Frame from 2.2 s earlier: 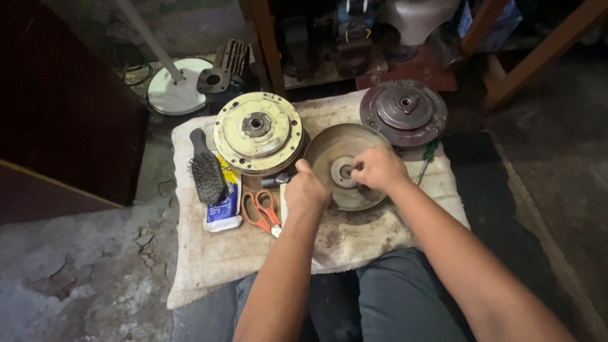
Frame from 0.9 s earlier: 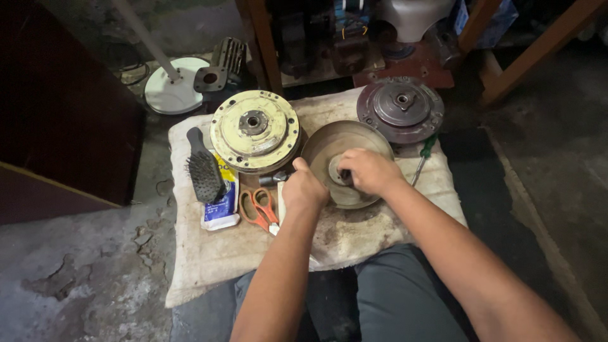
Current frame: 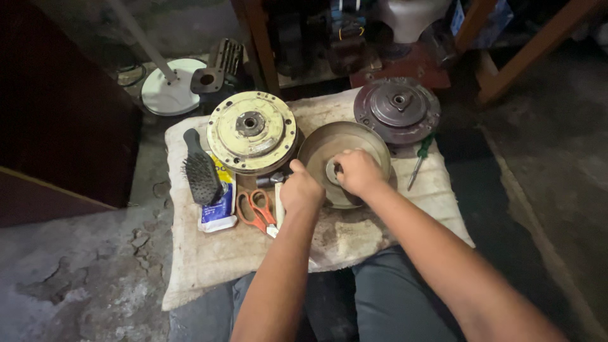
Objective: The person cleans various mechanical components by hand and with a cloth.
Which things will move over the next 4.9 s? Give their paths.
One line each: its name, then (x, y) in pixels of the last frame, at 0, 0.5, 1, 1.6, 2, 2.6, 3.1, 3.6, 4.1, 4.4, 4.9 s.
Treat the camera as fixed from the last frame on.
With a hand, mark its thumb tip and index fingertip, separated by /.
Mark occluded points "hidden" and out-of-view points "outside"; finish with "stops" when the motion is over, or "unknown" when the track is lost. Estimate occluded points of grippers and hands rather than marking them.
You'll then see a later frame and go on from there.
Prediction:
maroon metal bowl-shaped cover: (343, 165) (354, 159) (361, 148) (365, 151) (362, 153) (365, 151) (362, 153) (362, 154) (337, 155) (344, 169) (343, 169)
small dark piece of sandpaper: (338, 168) (346, 158) hidden hidden hidden hidden hidden hidden (364, 160) (360, 156) (355, 165)
left hand: (312, 179)/(298, 171) (316, 165)/(308, 147) (332, 151)/(358, 100) (340, 152)/(371, 105) (323, 160)/(353, 110) (337, 154)/(364, 105) (343, 155)/(371, 108) (336, 156)/(368, 109) (304, 160)/(303, 125) (306, 171)/(305, 142) (306, 178)/(298, 154)
right hand: (339, 173)/(334, 163) (341, 163)/(354, 159) (346, 144)/(346, 152) (347, 142)/(350, 147) (335, 148)/(342, 150) (339, 148)/(346, 152) (341, 145)/(346, 151) (343, 148)/(349, 153) (358, 164)/(366, 155) (351, 161)/(359, 152) (350, 170)/(352, 156)

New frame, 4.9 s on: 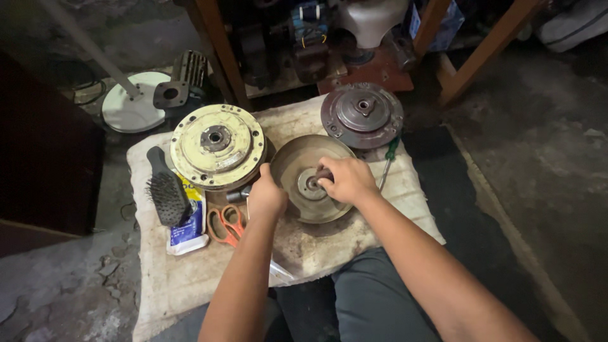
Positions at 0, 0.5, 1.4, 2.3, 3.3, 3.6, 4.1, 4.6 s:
small dark piece of sandpaper: (323, 175) (320, 176) (321, 181) (315, 184) (318, 187) (319, 183) (318, 184) (309, 187)
right hand: (319, 181)/(320, 166) (320, 182)/(318, 168) (327, 184)/(321, 177) (320, 192)/(313, 187) (324, 193)/(316, 187) (324, 185)/(320, 183) (324, 188)/(317, 183) (311, 191)/(314, 189)

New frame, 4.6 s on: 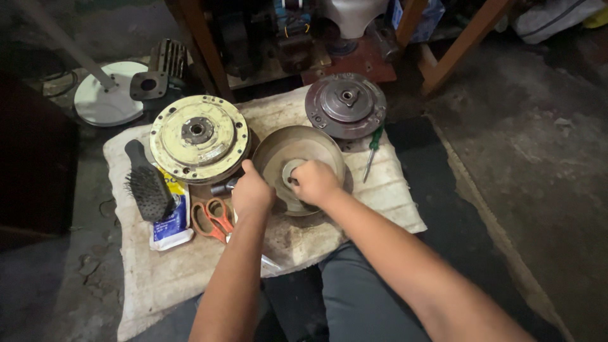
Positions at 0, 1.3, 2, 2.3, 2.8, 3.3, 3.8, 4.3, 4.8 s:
small dark piece of sandpaper: (293, 181) (299, 177) (301, 178) (303, 177) (300, 180) (298, 182) (306, 161) (306, 174) (306, 174)
right hand: (295, 184)/(299, 183) (297, 182)/(295, 174) (305, 184)/(301, 175) (306, 184)/(302, 178) (304, 184)/(302, 180) (303, 183)/(301, 181) (306, 162)/(302, 155) (308, 175)/(306, 170) (309, 180)/(307, 177)

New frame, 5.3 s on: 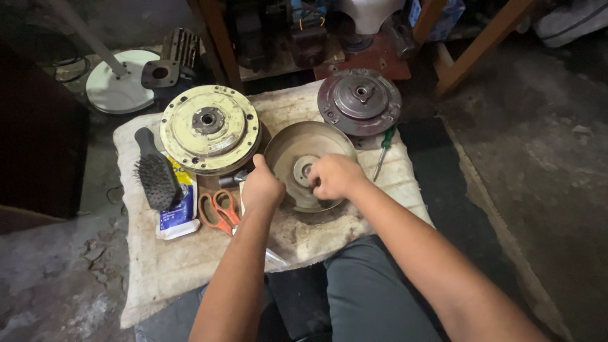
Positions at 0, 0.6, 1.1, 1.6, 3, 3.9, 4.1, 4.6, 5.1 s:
maroon metal bowl-shaped cover: (309, 167) (309, 168) (309, 168) (309, 169) (316, 168) (314, 153) (318, 151) (318, 154) (307, 160)
small dark piece of sandpaper: (314, 182) (316, 176) (314, 165) (318, 151) (315, 166) hidden hidden hidden hidden
left hand: (274, 182)/(261, 165) (274, 181)/(261, 165) (274, 181)/(261, 167) (274, 183)/(261, 167) (281, 168)/(267, 154) (322, 136)/(304, 109) (328, 135)/(313, 107) (335, 121)/(320, 95) (320, 131)/(312, 114)
right hand: (319, 186)/(315, 183) (317, 183)/(314, 178) (320, 168)/(314, 163) (318, 155)/(317, 152) (315, 174)/(312, 165) (336, 168)/(328, 153) (333, 175)/(329, 168) (322, 167)/(320, 167) (326, 192)/(324, 184)

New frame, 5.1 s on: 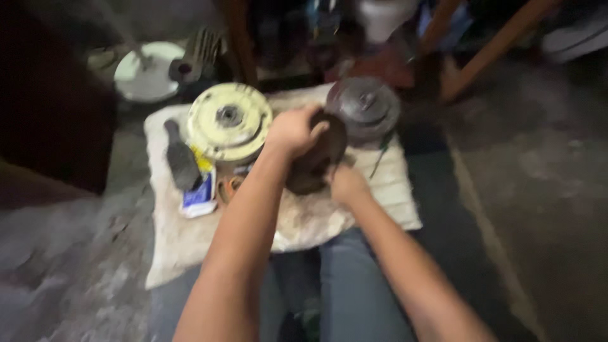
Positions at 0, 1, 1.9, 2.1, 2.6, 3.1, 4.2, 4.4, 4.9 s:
maroon metal bowl-shaped cover: (314, 152) (340, 147) (333, 150) (330, 150) (330, 146) (325, 149) (318, 158) (320, 162) (315, 164)
small dark piece of sandpaper: hidden hidden hidden hidden hidden (346, 166) (373, 140) (356, 146) (334, 150)
left hand: (326, 126)/(320, 111) (357, 118)/(352, 106) (346, 112)/(339, 106) (341, 113)/(334, 108) (334, 109)/(331, 103) (322, 121)/(320, 105) (332, 201)/(360, 175) (330, 215)/(347, 161) (323, 199)/(299, 130)
right hand: (332, 183)/(330, 176) (304, 186)/(302, 176) (302, 186)/(301, 181) (341, 170)/(341, 169) (310, 182)/(312, 173) (341, 174)/(340, 167) (375, 144)/(373, 138) (350, 148)/(349, 142) (332, 152)/(331, 148)

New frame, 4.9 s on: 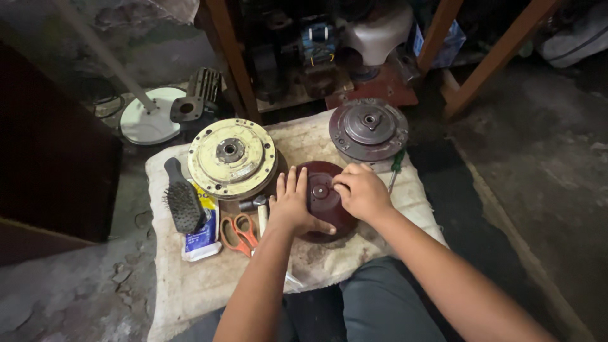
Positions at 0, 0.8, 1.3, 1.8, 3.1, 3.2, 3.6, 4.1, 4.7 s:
right hand: (336, 188)/(334, 184) (325, 211)/(325, 209) (335, 206)/(334, 206) (340, 196)/(339, 195) (328, 181)/(330, 176) (333, 186)/(336, 183) (323, 179)/(324, 177) (332, 186)/(336, 181) (328, 180)/(332, 175)

